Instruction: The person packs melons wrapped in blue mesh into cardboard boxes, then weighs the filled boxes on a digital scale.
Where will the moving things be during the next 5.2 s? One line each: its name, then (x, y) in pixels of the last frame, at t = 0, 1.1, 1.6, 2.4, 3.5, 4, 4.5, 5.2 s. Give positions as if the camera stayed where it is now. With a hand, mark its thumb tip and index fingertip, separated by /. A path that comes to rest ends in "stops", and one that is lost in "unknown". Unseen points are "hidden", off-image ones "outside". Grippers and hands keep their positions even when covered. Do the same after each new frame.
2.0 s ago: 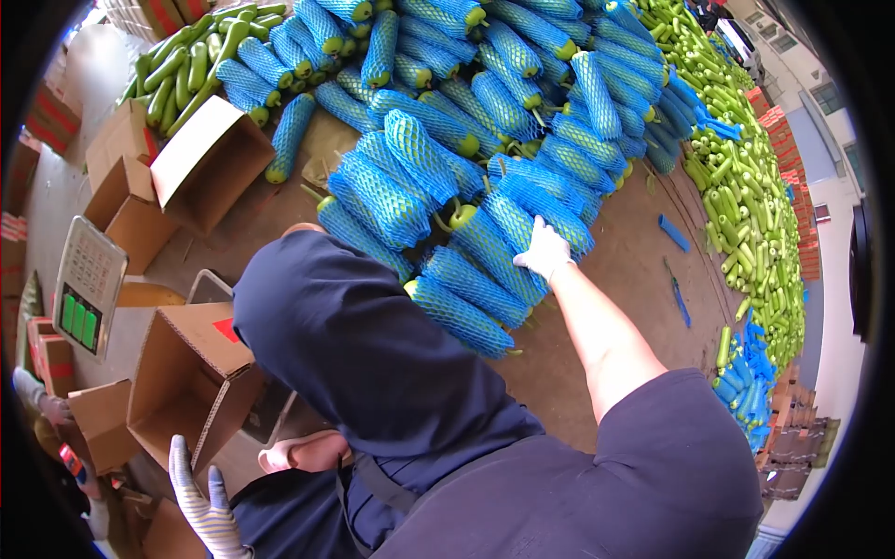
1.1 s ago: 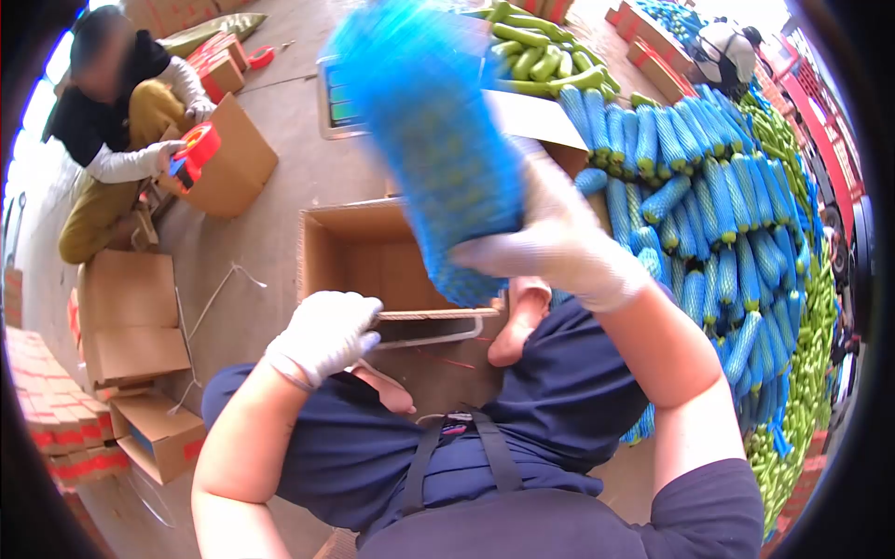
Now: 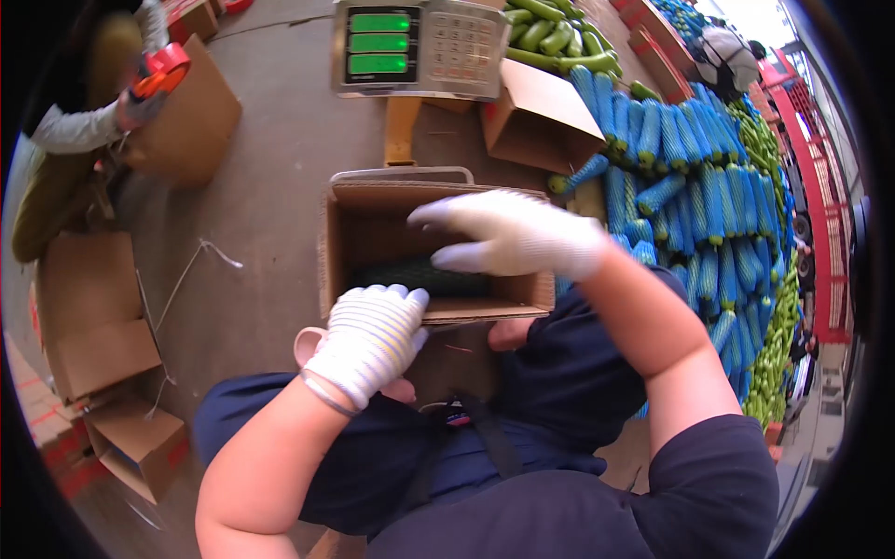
open cardboard box: (436, 254) (430, 246) (430, 246) (430, 246) (430, 246) (430, 246) (438, 244) (438, 236)
melon in blue mesh: (608, 373) (608, 373) (608, 367) (719, 364) (648, 158) (425, 154) (406, 228) (399, 226)
left hand: (419, 333)/(415, 304) (469, 297)/(477, 259) (471, 297)/(471, 257) (462, 337)/(470, 296) (443, 250)/(458, 202) (364, 248)/(342, 207) (334, 272)/(317, 224) (336, 259)/(315, 217)
right hand: (444, 261)/(423, 215) (642, 383)/(658, 374) (600, 378)/(622, 364) (757, 386)/(715, 327) (584, 264)/(615, 162) (423, 265)/(456, 130) (434, 271)/(420, 195) (414, 260)/(413, 204)

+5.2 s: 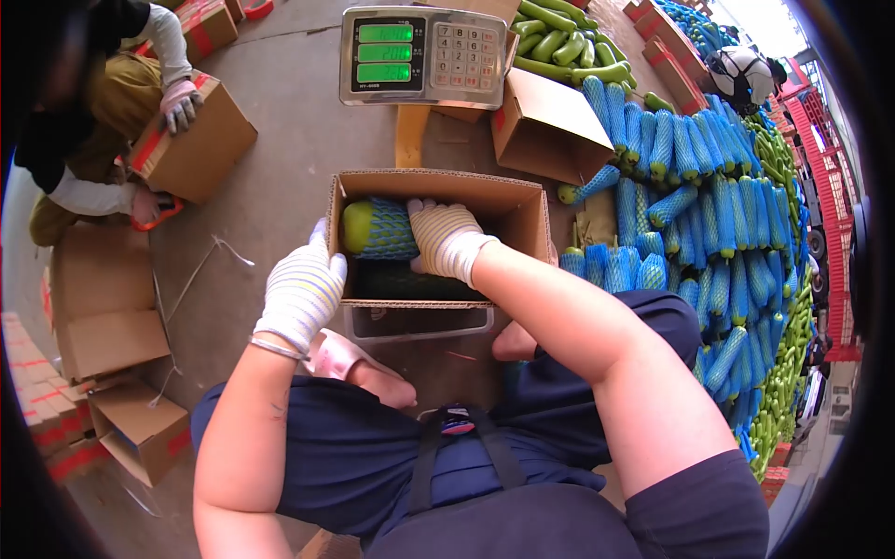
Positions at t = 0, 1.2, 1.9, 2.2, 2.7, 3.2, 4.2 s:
melon in blue mesh: (403, 231) (444, 239) stops
left hand: (337, 257)/(320, 217) (338, 254)/(321, 227) (338, 256)/(321, 230) (339, 248)/(321, 223) (365, 242)/(339, 179) (434, 281)/(436, 242) (517, 282)/(516, 238)
right hand: (416, 263)/(417, 209) (350, 239)/(355, 232) (371, 245)/(374, 239) (363, 234)/(367, 224) (573, 243)/(563, 201) (622, 389)/(641, 375) (626, 315)/(645, 317)

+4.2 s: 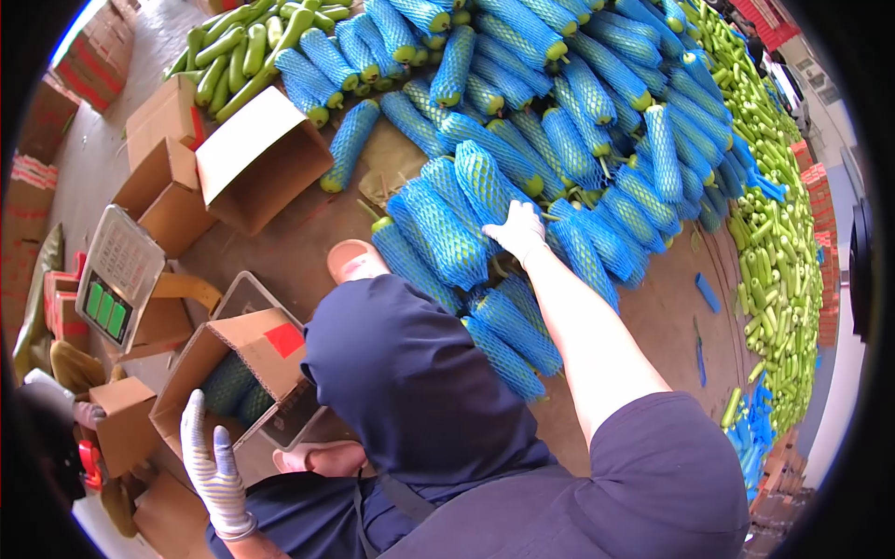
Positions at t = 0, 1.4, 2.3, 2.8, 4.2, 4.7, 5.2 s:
melon in blue mesh: (529, 305) (535, 325) (532, 342) (443, 343) (181, 459) (91, 501) hidden
left hand: (222, 428)/(201, 396) (205, 464)/(183, 435) (211, 479)/(179, 450) (184, 486)/(150, 459) (190, 451)/(183, 438) (152, 474)/(142, 409) (137, 475)/(169, 425)
right hand: (484, 231)/(514, 208) (525, 314)/(532, 316) (529, 339)/(542, 324) (567, 228)/(503, 221) (228, 442)/(224, 399) (114, 460)/(126, 402) (99, 416)/(95, 346)

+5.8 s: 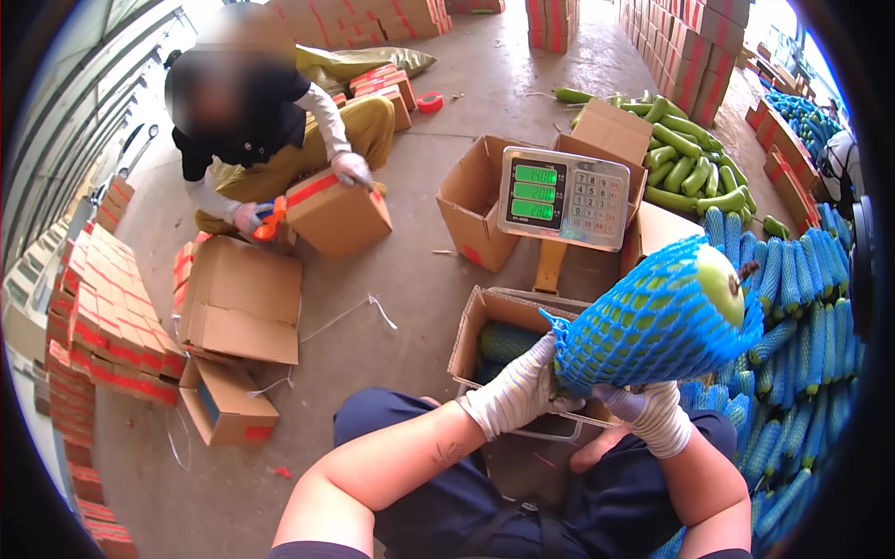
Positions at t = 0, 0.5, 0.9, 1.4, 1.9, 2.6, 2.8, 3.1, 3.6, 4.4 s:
open cardboard box: (531, 352) (531, 352) (531, 352) (531, 352) (545, 363) (543, 355) (548, 351) (548, 351) (549, 357) (549, 363)
melon in blue mesh: (654, 321) (616, 345) (591, 365) (592, 352) (562, 353) (536, 362) (536, 362) (536, 362) (527, 370) (546, 379)
left hand: (555, 327)/(589, 338) (511, 313)/(522, 308) (493, 321)/(492, 312) (464, 320)/(474, 316) (461, 354)/(461, 335) (464, 345)/(446, 316) (468, 338)/(448, 293) (480, 344)/(452, 299) (469, 347)/(458, 303) (610, 390)/(631, 329)
right hand: (597, 400)/(611, 333) (771, 349)/(682, 293) (644, 402)/(609, 335) (659, 348)/(635, 320) (600, 351)/(589, 330) (541, 368)/(520, 330) (473, 448)/(433, 409) (528, 367)/(531, 324) (521, 395)/(518, 342) (638, 280)/(665, 210)

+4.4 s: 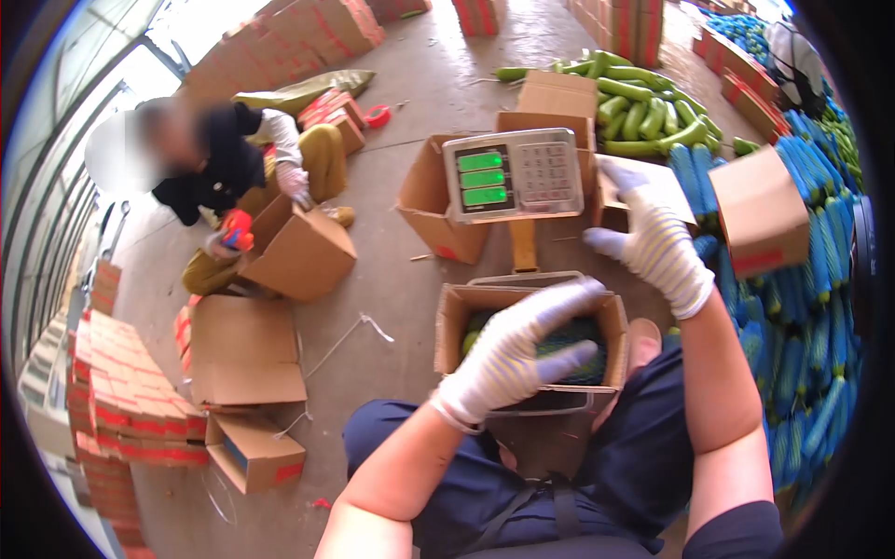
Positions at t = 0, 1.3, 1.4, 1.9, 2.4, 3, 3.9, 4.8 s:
left hand: (586, 355)/(592, 289) (527, 320)/(523, 282) (514, 315)/(505, 276) (443, 280)/(387, 242) (487, 289)/(445, 239) (482, 296)/(439, 247) (504, 311)/(429, 237) (519, 338)/(518, 304)
right hand: (592, 238)/(601, 161) (573, 273)/(581, 205) (566, 277)/(574, 209) (534, 292)/(536, 217) (540, 316)/(531, 255) (551, 319)/(542, 262) (528, 331)/(527, 240) (561, 342)/(552, 285)

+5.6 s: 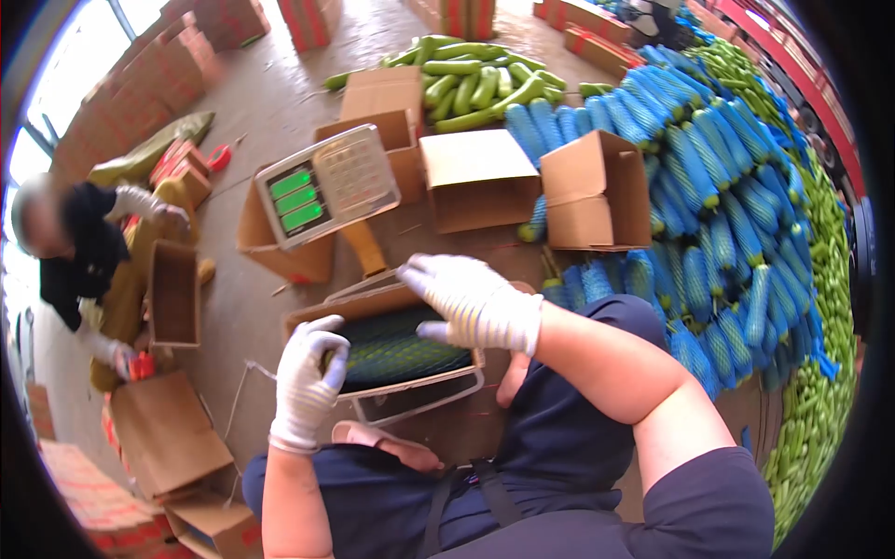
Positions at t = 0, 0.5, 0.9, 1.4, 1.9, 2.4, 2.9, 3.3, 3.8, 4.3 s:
melon in blue mesh: (639, 279) (639, 279) (639, 279) (649, 290) (655, 212) (372, 333) (381, 318) (381, 318) (385, 325) (387, 329)
left hand: (340, 351)/(344, 337) (362, 367)/(354, 337) (380, 370)/(378, 352) (380, 376)/(370, 350) (374, 308)/(387, 278) (354, 386)/(350, 308) (334, 328)/(330, 300) (399, 343)/(401, 303) (393, 342)/(382, 298) (390, 352)/(376, 302)
right hand: (426, 328)/(407, 272) (573, 224)/(574, 175) (643, 332)/(659, 313) (643, 289)/(644, 289) (698, 219)/(635, 187) (438, 214)/(441, 177) (446, 273)/(430, 224) (437, 309)/(425, 263) (397, 330)/(406, 283) (389, 306)/(417, 276)

